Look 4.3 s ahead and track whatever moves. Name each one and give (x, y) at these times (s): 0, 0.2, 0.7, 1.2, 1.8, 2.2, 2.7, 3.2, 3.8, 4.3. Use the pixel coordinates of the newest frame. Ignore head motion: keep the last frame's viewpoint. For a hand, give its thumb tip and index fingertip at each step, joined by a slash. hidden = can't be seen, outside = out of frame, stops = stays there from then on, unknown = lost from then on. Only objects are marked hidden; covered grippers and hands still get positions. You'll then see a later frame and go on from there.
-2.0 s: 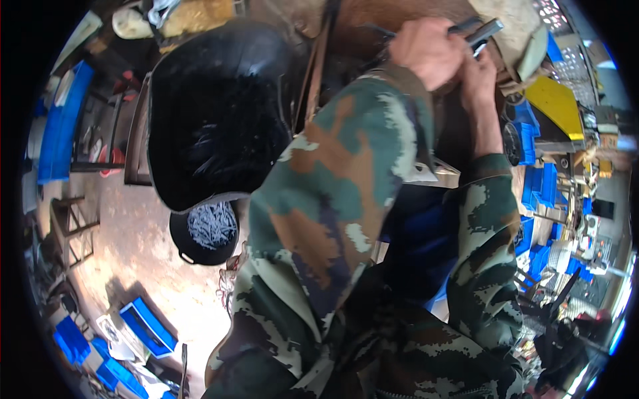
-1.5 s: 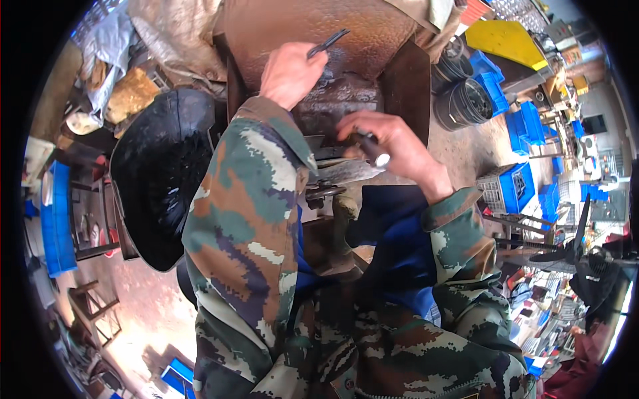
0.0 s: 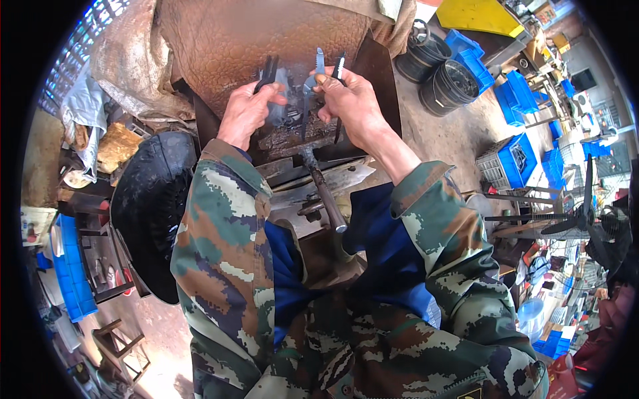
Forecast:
dark steel plier half: (270, 80) (265, 93) (276, 116) (284, 114) (280, 118) stops
dark steel plier half: (262, 82) (261, 94) (267, 112) (274, 113) (255, 104) (256, 101) (253, 98) (247, 88) (245, 76) (240, 76)
dark steel plier half: (310, 90) (315, 94) (319, 96) (331, 91) (337, 103) hidden hidden hidden hidden hidden
bunch of steel plier halves: (337, 85) (340, 89) (342, 89) (356, 87) (352, 103) (350, 110) (349, 113) (345, 114) (336, 166) hidden
left hand: (278, 86)/(285, 91) (265, 101)/(271, 105) (271, 118)/(278, 115) (270, 118)/(274, 113) (252, 108)/(257, 115) (252, 106)/(256, 112) (250, 104)/(254, 107) (248, 93)/(252, 95) (243, 83)/(247, 84) (241, 82)/(243, 81)
right hand: (321, 77)/(315, 79) (325, 77)/(315, 81) (334, 75)/(323, 83) (341, 73)/(329, 80) (345, 80)/(333, 90) (336, 88)/(334, 97) (329, 97)/(327, 103) (324, 101)/(321, 107) (340, 173)/(324, 159) (336, 195)/(316, 183)

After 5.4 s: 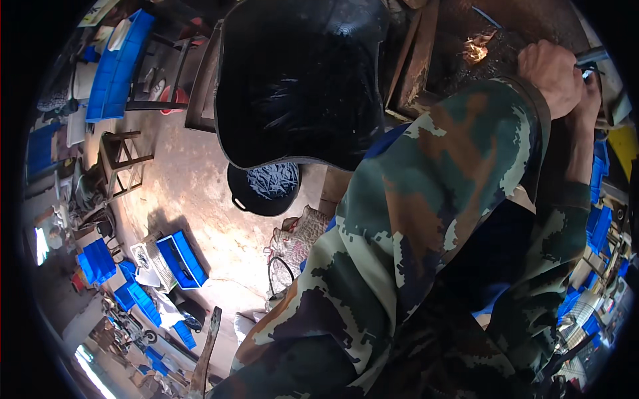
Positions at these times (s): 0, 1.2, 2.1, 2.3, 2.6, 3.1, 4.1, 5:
metal clamp fixture with lever handle: (581, 59) (579, 58) (579, 56) (581, 57) (580, 57) (586, 61) (576, 54) (540, 111)
left hand: (574, 79)/(567, 77) (572, 78)/(566, 72) (573, 78)/(565, 68) (574, 78)/(566, 67) (575, 80)/(567, 68) (580, 74)/(571, 69) (571, 76)/(562, 65) (575, 68)/(571, 61)
right hand: (571, 65)/(571, 61) (566, 62)/(570, 58) (571, 64)/(571, 58) (571, 63)/(571, 57) (568, 63)/(572, 59) (568, 64)/(571, 60) (562, 58)/(565, 54) (561, 48)/(560, 49)

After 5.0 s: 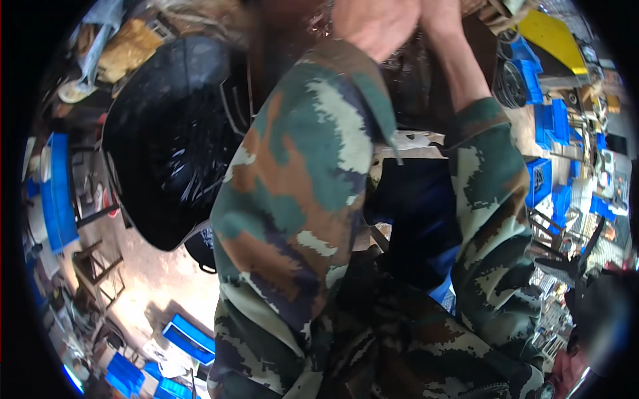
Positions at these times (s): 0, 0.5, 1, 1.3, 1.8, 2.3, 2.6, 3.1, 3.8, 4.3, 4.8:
metal clamp fixture with lever handle: (404, 50) (398, 35) (394, 29) (401, 26) (410, 74) (397, 120) (401, 115) stops
dark steel plier half: (407, 64) (407, 64) (407, 64) (407, 64) (407, 64) (407, 64) (407, 64) (433, 42) (444, 62) (454, 65) hidden
dark steel plier half: hidden hidden outside outside outside (339, 39) (353, 31) (379, 10) (353, 49) (360, 53) hidden
bunch of steel plier halves: hidden hidden hidden outside (412, 48) (397, 121) (436, 63) (443, 51) (457, 64) (464, 68) (451, 78)
left hand: outside outside outside outside outside (341, 48)/(331, 48) (347, 34)/(341, 34) (385, 19)/(385, 31) (336, 54)/(347, 50) (341, 52)/(348, 47) (330, 8)/outside
right hand: outside outside outside outside (392, 82)/(390, 68) (398, 138)/(382, 120) (415, 68)/(407, 62) (424, 34)/(415, 32) (445, 45)/(430, 46) (455, 46)/(437, 46) (430, 70)/(422, 69)

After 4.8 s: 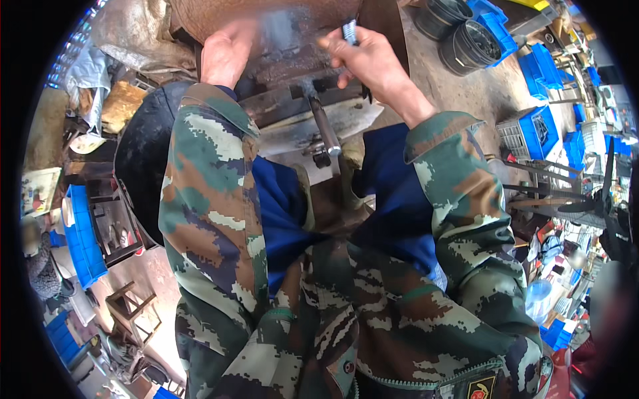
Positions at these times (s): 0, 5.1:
left hand: (248, 34)/(252, 26) (340, 149)/(347, 151)
right hand: (328, 44)/(327, 47) outside

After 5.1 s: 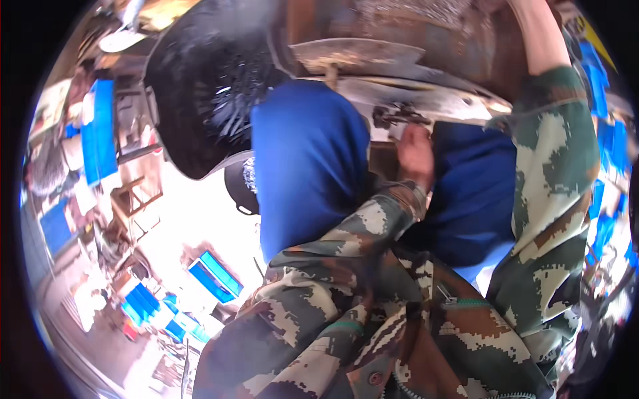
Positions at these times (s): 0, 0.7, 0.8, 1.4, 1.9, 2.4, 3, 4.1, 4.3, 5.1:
metal clamp fixture with lever handle: hidden outside outside outside outside outside outside outside outside (452, 77)
dark steel plier half: hidden hidden hidden hidden (214, 57) hidden hidden hidden hidden outside
left hand: (421, 130)/(427, 134) (206, 67)/(213, 64) (218, 74)/(219, 71) (240, 85)/(235, 79) (219, 81)/(219, 79) unknown

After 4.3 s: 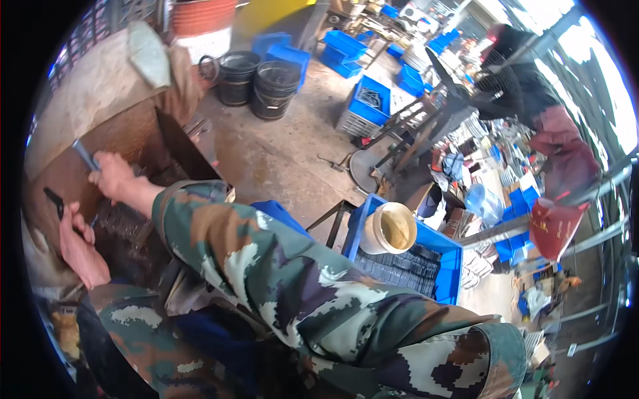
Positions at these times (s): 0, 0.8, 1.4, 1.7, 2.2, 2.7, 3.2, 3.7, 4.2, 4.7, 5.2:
metal clamp fixture with lever handle: (108, 190) (177, 250) (167, 255) (167, 255) (167, 255) (167, 255) (168, 252) (126, 206) (115, 182) (114, 193) (119, 205)
dark steel plier half: hidden hidden (131, 202) (137, 214) (145, 203) (167, 178) hidden hidden hidden hidden hidden
bunch of steel plier halves: hidden hidden (144, 189) (148, 190) (158, 181) (168, 172) (147, 173) (128, 175) (108, 147) hidden hidden
dark steel plier half: (60, 209) (128, 234) (116, 212) (105, 224) (140, 236) (135, 240) (134, 236) (134, 236) (134, 236) hidden hidden
left hand: (66, 214)/(73, 205) (130, 245)/(130, 245) (121, 215)/(129, 217) (109, 229)/(116, 224) (132, 251)/(136, 238) (123, 243)/(123, 240) (115, 240)/(119, 247) (97, 208)/(98, 208) (92, 212)/(94, 210) (122, 346)/(120, 346) (148, 359)/(144, 360)
right hand: (93, 183)/(98, 176) (197, 261)/(178, 263) (126, 198)/(126, 197) (130, 200)/(130, 200) (138, 180)/(138, 190) (148, 182)/(154, 187) (210, 265)/(187, 272) (113, 194)/(118, 184) (98, 164)/(102, 164) (90, 172)/(97, 169) (88, 177)/(95, 172)

